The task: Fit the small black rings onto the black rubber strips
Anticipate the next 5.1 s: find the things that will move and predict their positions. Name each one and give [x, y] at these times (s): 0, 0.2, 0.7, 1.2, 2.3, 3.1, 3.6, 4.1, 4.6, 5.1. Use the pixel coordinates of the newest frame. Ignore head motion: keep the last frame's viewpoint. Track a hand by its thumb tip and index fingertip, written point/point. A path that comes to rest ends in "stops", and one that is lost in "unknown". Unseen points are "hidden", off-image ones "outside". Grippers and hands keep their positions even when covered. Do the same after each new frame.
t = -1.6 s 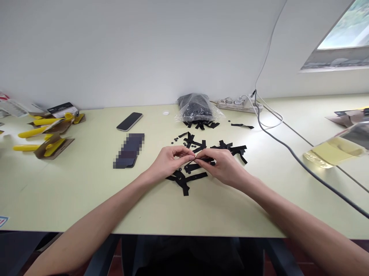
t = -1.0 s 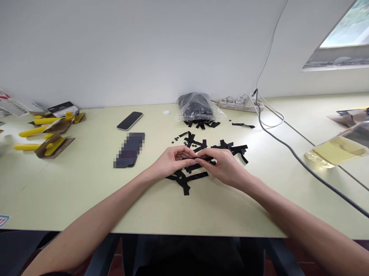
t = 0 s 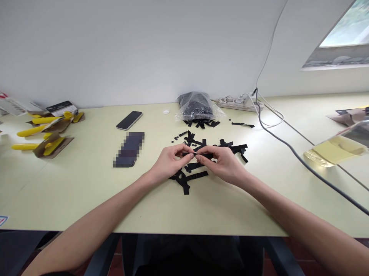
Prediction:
left hand: [194, 155]/[194, 155] [194, 155]/[194, 157] [198, 157]/[198, 156] [198, 153]/[197, 156] [196, 156]/[196, 153] [168, 153]/[169, 157] [167, 152]/[165, 155] [176, 156]/[175, 161] [195, 156]/[194, 154] [194, 156]/[193, 160]

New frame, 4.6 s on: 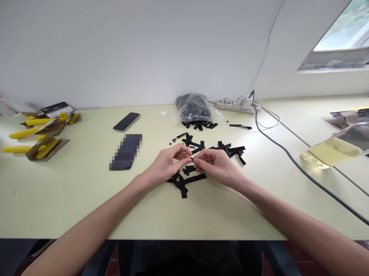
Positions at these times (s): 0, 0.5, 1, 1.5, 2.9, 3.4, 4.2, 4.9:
black rubber strip: [193, 159] [192, 160] [228, 152] hidden hidden hidden hidden hidden
black rubber strip: [197, 150] [197, 150] [192, 152] [190, 156] [192, 159] [192, 161] [193, 160] [195, 159]
left hand: [192, 158]/[192, 157] [191, 159]/[190, 163] [186, 157]/[189, 154] [183, 156]/[182, 160] [180, 153]/[185, 145] [177, 154]/[176, 156] [190, 159]/[193, 160] [195, 162]/[196, 155]
right hand: [193, 159]/[193, 164] [193, 161]/[192, 165] [224, 151]/[233, 156] [206, 148]/[208, 153] [195, 160]/[195, 165] [196, 162]/[193, 165] [194, 161]/[192, 163] [195, 159]/[195, 165]

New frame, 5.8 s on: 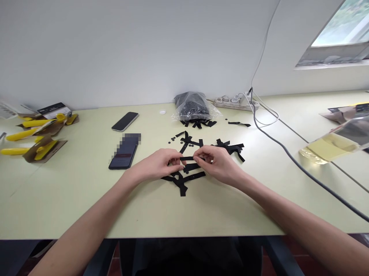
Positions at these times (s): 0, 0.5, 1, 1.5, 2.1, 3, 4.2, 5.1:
black rubber strip: [191, 158] [192, 157] [193, 155] [193, 153] [195, 152] [192, 156] [216, 148] hidden
small black ring: [170, 143] [171, 142] [173, 138] [169, 147] [188, 153] hidden hidden hidden
left hand: [184, 165]/[178, 170] [170, 144]/[173, 144] [171, 140]/[173, 137] [170, 145]/[167, 150] [186, 154]/[188, 156] [190, 155]/[193, 151] [177, 151]/[180, 149] [174, 149]/[177, 151]
right hand: [195, 158]/[194, 162] [196, 157]/[196, 161] [197, 154]/[197, 159] [197, 154]/[197, 158] [198, 152]/[197, 156] [193, 154]/[193, 161] [211, 149]/[215, 155] [188, 139]/[189, 142]

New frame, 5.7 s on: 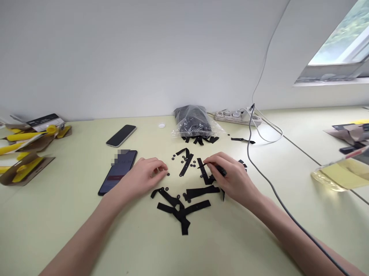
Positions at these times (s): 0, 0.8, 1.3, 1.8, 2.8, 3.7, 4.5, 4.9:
black rubber strip: [211, 166] [201, 173] [194, 181] [191, 183] [191, 180] [199, 171] [193, 178] [192, 181]
small black ring: [168, 174] [170, 173] [175, 180] [188, 184] [190, 181] hidden hidden hidden
left hand: [168, 171]/[167, 174] [170, 171]/[169, 175] [173, 182]/[175, 184] [187, 184]/[190, 178] [191, 182]/[189, 181] [179, 176]/[185, 169] [190, 181]/[190, 182] [189, 181]/[193, 179]
right hand: [210, 165]/[204, 165] [202, 174]/[200, 175] [198, 181]/[193, 184] [194, 186]/[193, 189] [194, 181]/[189, 182] [199, 172]/[198, 176] [195, 178]/[192, 182] [192, 180]/[190, 185]

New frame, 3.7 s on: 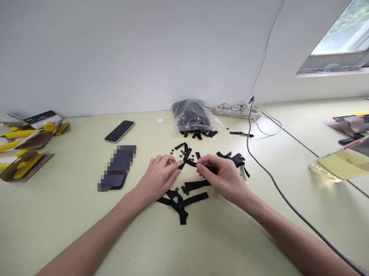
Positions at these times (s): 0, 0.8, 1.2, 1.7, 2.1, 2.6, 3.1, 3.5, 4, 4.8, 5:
black rubber strip: [197, 165] [191, 172] [189, 174] [191, 178] [225, 159] hidden hidden hidden hidden hidden hidden
black rubber strip: [186, 158] [186, 158] [186, 158] [186, 158] [182, 163] [187, 167] [184, 169] [175, 168] [187, 176] stops
left hand: [177, 170]/[183, 163] [187, 174]/[188, 176] [187, 174]/[191, 172] [187, 178]/[187, 182] [180, 172]/[185, 163] [181, 177]/[182, 180] [178, 169]/[177, 173] [167, 167]/[168, 172] [184, 178]/[188, 174] [178, 173]/[184, 170] [183, 177]/[183, 176]
right hand: [197, 165]/[196, 169] [192, 172]/[190, 176] [190, 173]/[188, 178] [192, 178]/[190, 183] [223, 159]/[228, 166] [205, 162]/[201, 157] [197, 171]/[193, 168] [198, 170]/[197, 172] [192, 177]/[189, 178] [195, 173]/[191, 175] [196, 172]/[192, 174]

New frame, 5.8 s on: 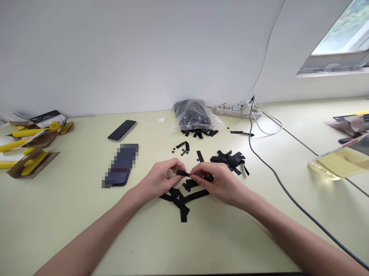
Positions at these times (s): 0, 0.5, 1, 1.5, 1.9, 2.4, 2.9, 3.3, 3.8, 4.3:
left hand: [181, 175]/[185, 174] [188, 172]/[187, 171] [185, 174]/[189, 173] [189, 172]/[189, 173] [187, 171]/[189, 171] [189, 173]/[193, 171] [187, 173]/[190, 172] [177, 177]/[177, 180] [182, 186]/[185, 188] [189, 175]/[188, 174]

